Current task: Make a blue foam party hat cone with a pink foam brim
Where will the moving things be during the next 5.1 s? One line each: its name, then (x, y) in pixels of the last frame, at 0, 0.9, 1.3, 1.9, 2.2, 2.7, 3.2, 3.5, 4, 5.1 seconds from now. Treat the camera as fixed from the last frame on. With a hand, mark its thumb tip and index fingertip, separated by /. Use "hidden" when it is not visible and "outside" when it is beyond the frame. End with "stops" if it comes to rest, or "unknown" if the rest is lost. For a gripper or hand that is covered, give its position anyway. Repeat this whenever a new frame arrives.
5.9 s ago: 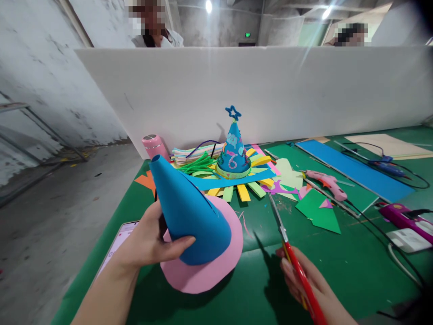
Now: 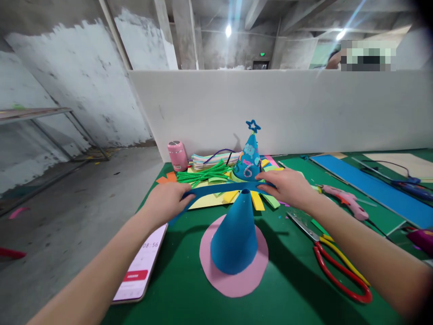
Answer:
blue foam cone hat with pink brim: (235, 242) (235, 242) (235, 242) (229, 215) (227, 209) (224, 210) (222, 212) (223, 214) (220, 215) (220, 216)
curved blue foam strip: (223, 188) (218, 242) (219, 253) (214, 226) (211, 218) (210, 224) (205, 226) (204, 225) (199, 229) (239, 188)
left hand: (194, 195)/(194, 196) (182, 270)/(189, 237) (217, 307)/(228, 294) (225, 251)/(224, 247) (213, 245)/(220, 233) (219, 237)/(205, 208) (214, 242)/(203, 212) (215, 246)/(202, 213) (208, 251)/(197, 219) (176, 168)/(161, 157)
right hand: (261, 186)/(257, 180) (280, 240)/(283, 250) (292, 272)/(275, 263) (253, 242)/(247, 241) (249, 236)/(244, 229) (248, 239)/(246, 212) (238, 255)/(244, 210) (243, 249)/(246, 212) (246, 245)/(240, 229) (293, 206)/(291, 209)

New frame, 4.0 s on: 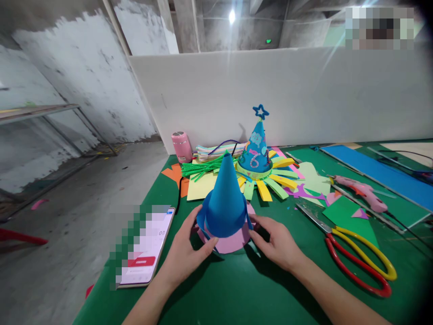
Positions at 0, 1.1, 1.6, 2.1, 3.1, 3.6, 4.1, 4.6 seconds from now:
scissors with red and yellow handles: (334, 238) (334, 238) (334, 238) (334, 238) (334, 238) (337, 235) (328, 224) (315, 209)
curved blue foam strip: (204, 218) (245, 177) (263, 199) (283, 244) (298, 258) (288, 260) (287, 263) (285, 253)
left hand: (214, 239)/(202, 208) (179, 155)/(164, 143) (276, 245)/(275, 241) (282, 229)/(279, 238) (293, 257)/(291, 272) (283, 251)/(281, 262) (283, 258)/(280, 270) (285, 272)/(279, 285)
right hand: (252, 234)/(246, 218) (303, 195)/(301, 198) (316, 243)/(313, 236) unknown

